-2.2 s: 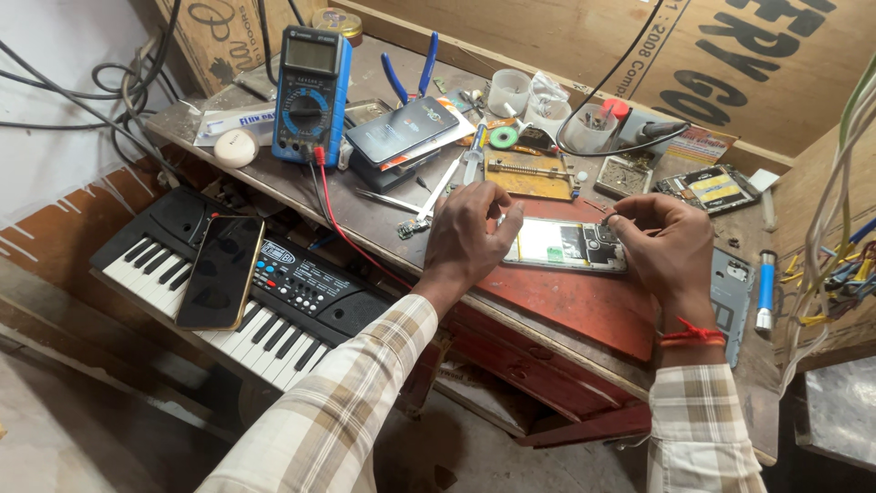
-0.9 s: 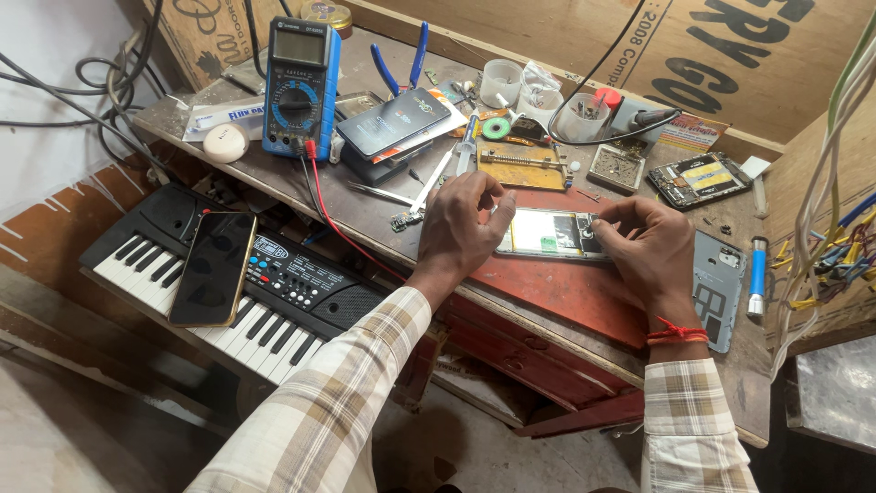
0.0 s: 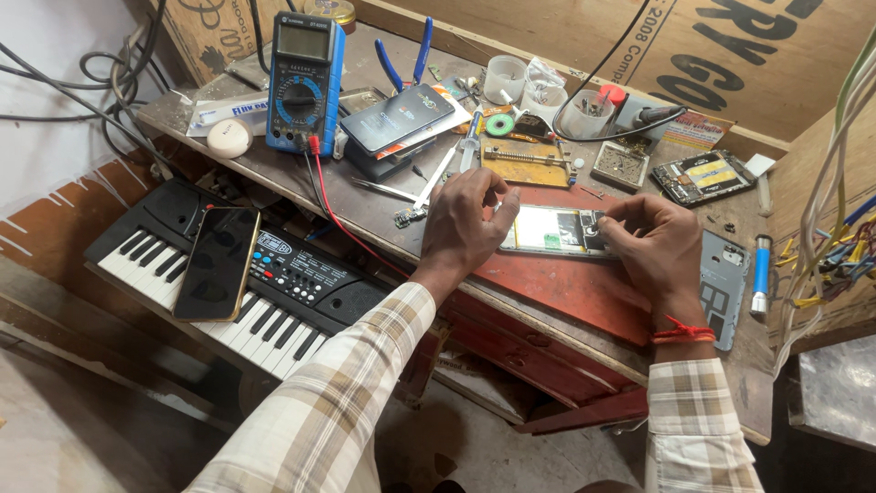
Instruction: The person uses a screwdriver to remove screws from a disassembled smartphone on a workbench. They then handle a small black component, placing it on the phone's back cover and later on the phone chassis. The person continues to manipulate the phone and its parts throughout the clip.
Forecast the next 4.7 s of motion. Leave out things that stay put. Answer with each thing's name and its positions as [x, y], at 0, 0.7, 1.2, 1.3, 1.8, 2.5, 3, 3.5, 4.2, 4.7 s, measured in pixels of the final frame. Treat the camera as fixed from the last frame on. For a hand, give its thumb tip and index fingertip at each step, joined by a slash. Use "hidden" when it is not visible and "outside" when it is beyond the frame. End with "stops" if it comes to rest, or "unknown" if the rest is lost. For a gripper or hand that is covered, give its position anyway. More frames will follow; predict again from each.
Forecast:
left hand: [514, 194]/[499, 199] [516, 192]/[500, 197] [512, 186]/[499, 197] [508, 185]/[497, 196] [497, 175]/[497, 186] [502, 176]/[499, 189] stops
right hand: [606, 220]/[611, 220] [609, 242]/[614, 237] [614, 238]/[617, 236] [613, 236]/[616, 233] [539, 224]/[532, 216] [532, 235]/[529, 227] [536, 234]/[533, 229] [539, 221]/[536, 211] [536, 219]/[536, 211] [526, 226]/[523, 214]

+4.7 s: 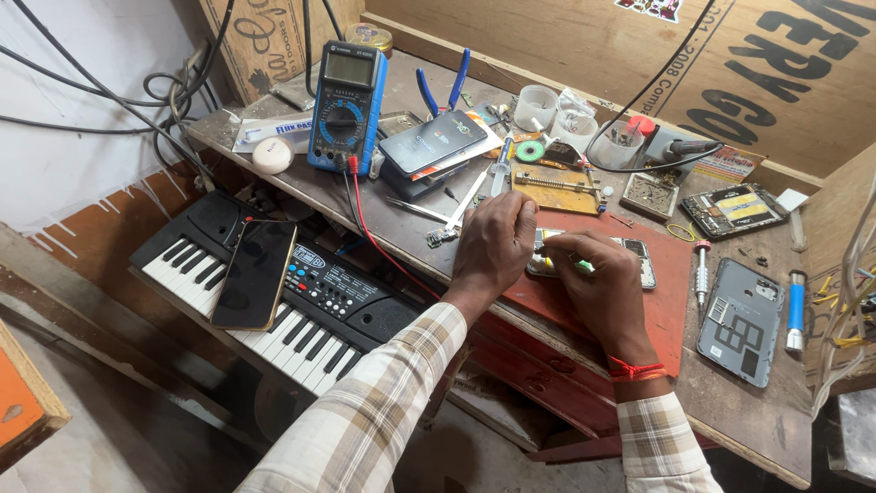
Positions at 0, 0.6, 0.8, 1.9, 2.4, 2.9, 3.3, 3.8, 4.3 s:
right hand: [550, 252]/[548, 240] [556, 249]/[552, 239] [557, 252]/[555, 241] [585, 235]/[583, 219] [569, 224]/[567, 215] [556, 227]/[556, 217] [554, 228]/[555, 219] [556, 229]/[557, 220] [549, 227]/[551, 221]

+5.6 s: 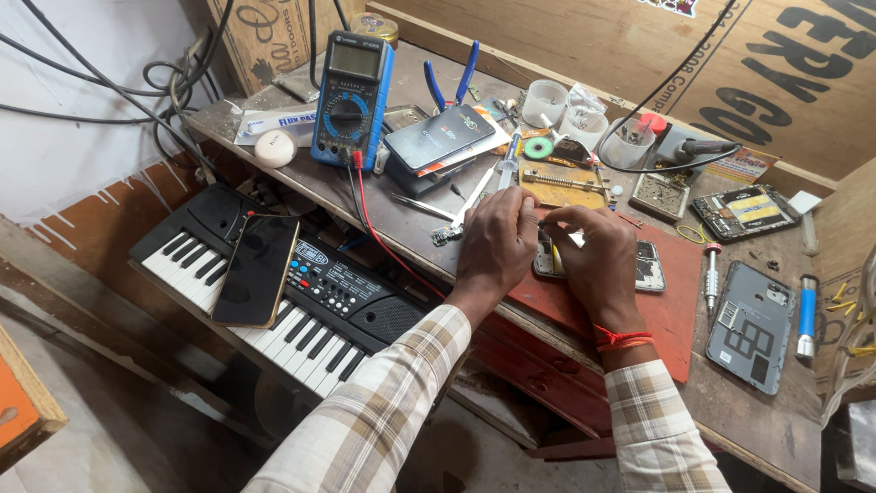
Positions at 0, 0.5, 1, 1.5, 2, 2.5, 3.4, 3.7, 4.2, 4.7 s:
right hand: [550, 226]/[551, 217] [551, 221]/[550, 213] [555, 219]/[551, 212] [550, 223]/[550, 219] [551, 228]/[551, 224] [577, 213]/[578, 204] [746, 303]/[750, 292] [754, 303]/[748, 289] [748, 304]/[742, 296] [761, 303]/[742, 294]

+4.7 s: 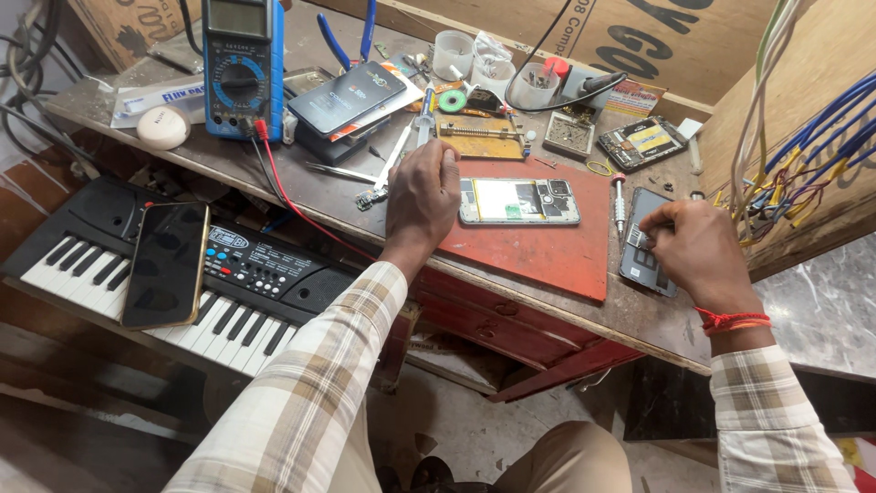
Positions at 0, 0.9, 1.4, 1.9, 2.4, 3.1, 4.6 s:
small black oval component: [697, 196] hidden hidden hidden hidden hidden [584, 192]
right hand: [659, 228]/[645, 222] [659, 222]/[648, 217] [641, 226]/[640, 217] [652, 232]/[650, 220] [652, 226]/[640, 216] [665, 228]/[642, 215] [591, 190]/[591, 179]

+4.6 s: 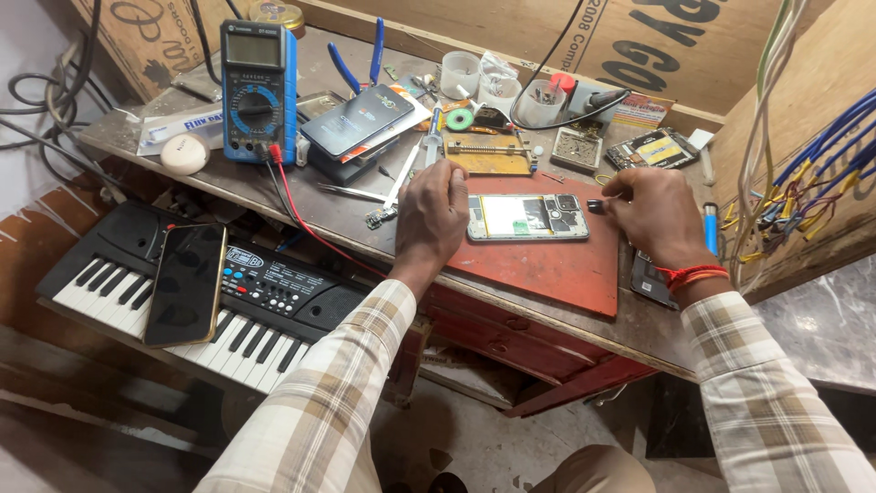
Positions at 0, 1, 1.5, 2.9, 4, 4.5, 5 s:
black camera cover plate: [567, 204] [568, 205] [568, 207] hidden [670, 260] [670, 260] hidden
right hand: [603, 203]/[603, 192] [577, 212]/[567, 195] [574, 222]/[565, 199] [694, 269]/[692, 264] [661, 305]/[666, 288] [656, 285]/[660, 278] [580, 152]/[585, 154]

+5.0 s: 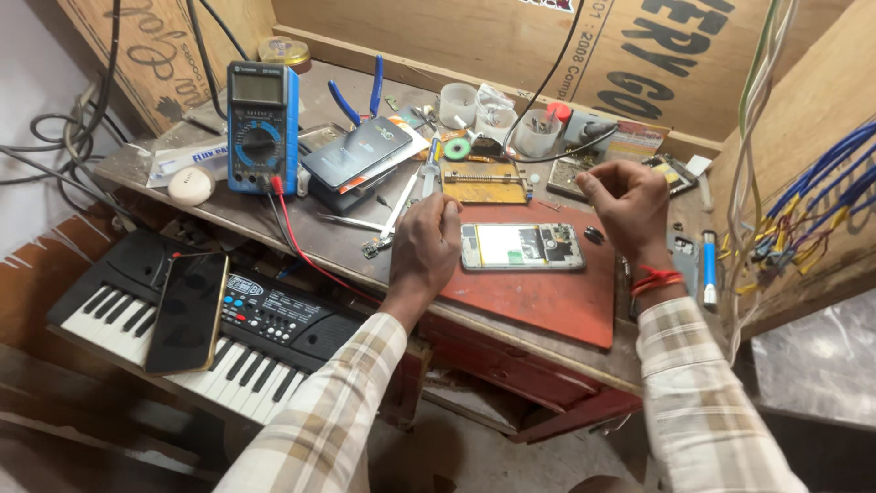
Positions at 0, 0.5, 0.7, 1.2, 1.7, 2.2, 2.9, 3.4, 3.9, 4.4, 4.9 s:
opened smartphone chassis: [521, 246] [521, 246] [521, 246] [518, 248] [512, 249] [514, 249] [515, 241] [513, 237] [514, 230] stops
left hand: [451, 202]/[453, 211] [432, 195]/[442, 211] [479, 203]/[477, 207] [484, 271]/[479, 213] [473, 293]/[474, 207] [466, 289]/[473, 202] [461, 270]/[470, 211] [454, 265]/[466, 198] [448, 247]/[451, 203] [434, 215]/[434, 216] [436, 211]/[435, 209]
right hand: [581, 177]/[586, 179] [581, 190]/[589, 198] [577, 202]/[585, 211] [570, 242]/[573, 218] [552, 294]/[531, 225] [554, 292]/[534, 206] [585, 215]/[573, 200] [577, 217]/[562, 210] [572, 200]/[563, 181] [569, 198]/[562, 177] [564, 190]/[562, 185]

